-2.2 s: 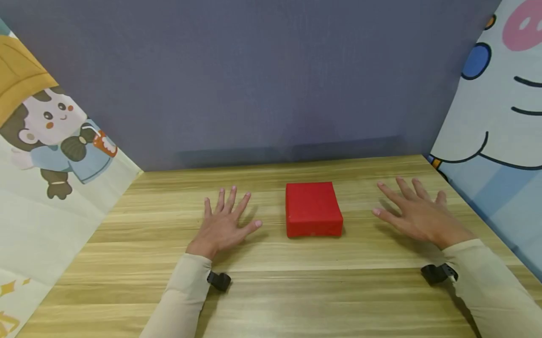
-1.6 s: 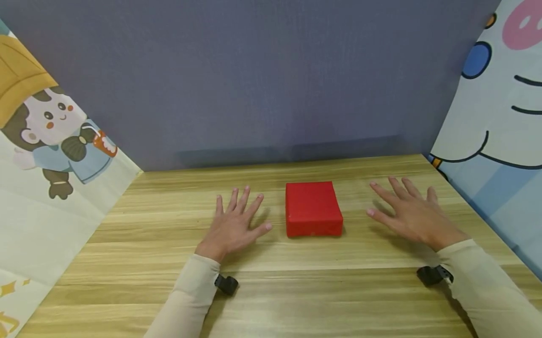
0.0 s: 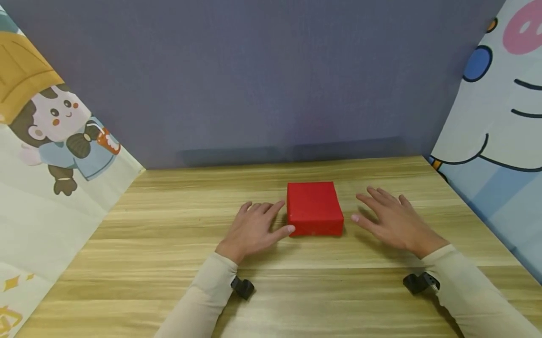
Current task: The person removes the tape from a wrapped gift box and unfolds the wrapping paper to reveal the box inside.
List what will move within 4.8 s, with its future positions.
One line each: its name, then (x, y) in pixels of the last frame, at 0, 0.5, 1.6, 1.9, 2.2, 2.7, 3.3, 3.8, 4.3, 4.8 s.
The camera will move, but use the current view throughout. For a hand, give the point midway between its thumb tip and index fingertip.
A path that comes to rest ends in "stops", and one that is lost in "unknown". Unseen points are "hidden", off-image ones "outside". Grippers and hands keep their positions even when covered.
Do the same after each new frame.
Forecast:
red wrapped gift box: (314, 208) (314, 208) (315, 208) (315, 209) (315, 208) (314, 208) (315, 202) (315, 200) stops
left hand: (290, 215) (292, 211) (298, 214) (296, 213) (296, 215) (299, 213) (299, 199) (295, 195) stops
right hand: (360, 208) (352, 205) (339, 193) (335, 195) (334, 196) (334, 196) (335, 191) stops

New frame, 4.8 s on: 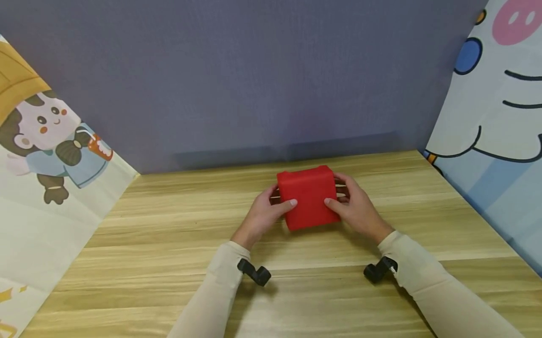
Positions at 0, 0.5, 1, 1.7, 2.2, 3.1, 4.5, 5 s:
right hand: (331, 187) (333, 187) (332, 188) (346, 176) (348, 175) (337, 188) (339, 187) (340, 185)

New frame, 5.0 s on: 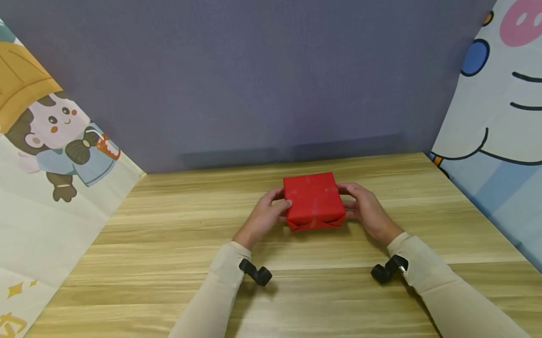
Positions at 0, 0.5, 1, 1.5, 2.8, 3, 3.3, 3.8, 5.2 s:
red wrapped gift box: (314, 201) (317, 205) (318, 206) (318, 207) (317, 210) stops
right hand: (344, 186) (342, 192) (342, 194) (343, 195) (338, 197) stops

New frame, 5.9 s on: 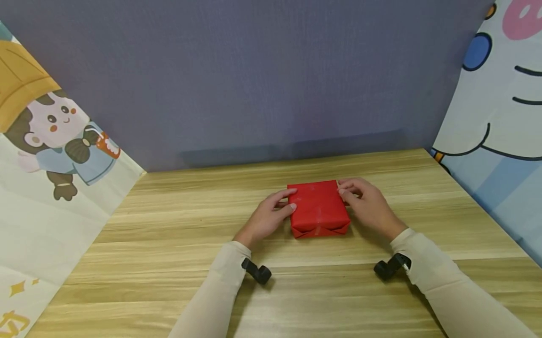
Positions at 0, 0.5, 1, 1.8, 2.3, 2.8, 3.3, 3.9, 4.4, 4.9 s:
right hand: (343, 191) (346, 189) (349, 191) (351, 194) (352, 198) (354, 188) (339, 190) (337, 196) (345, 194) (347, 197)

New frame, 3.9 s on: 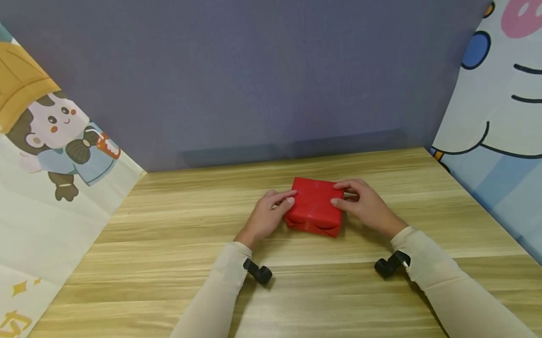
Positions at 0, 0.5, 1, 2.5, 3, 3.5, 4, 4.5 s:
left hand: (298, 197) (296, 197) (292, 199) (306, 202) stops

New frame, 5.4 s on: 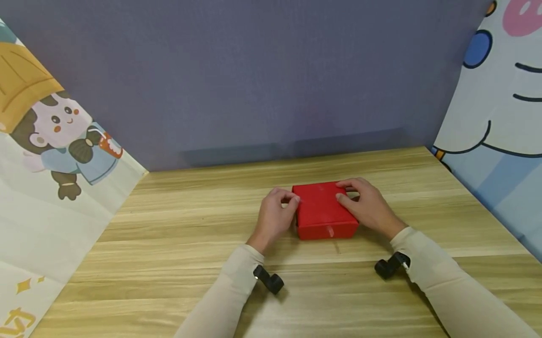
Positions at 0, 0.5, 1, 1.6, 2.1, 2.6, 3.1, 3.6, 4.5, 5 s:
left hand: (301, 200) (296, 198) (293, 196) (291, 196) (287, 194) (284, 192) (278, 191) (287, 194) (300, 199) (305, 200)

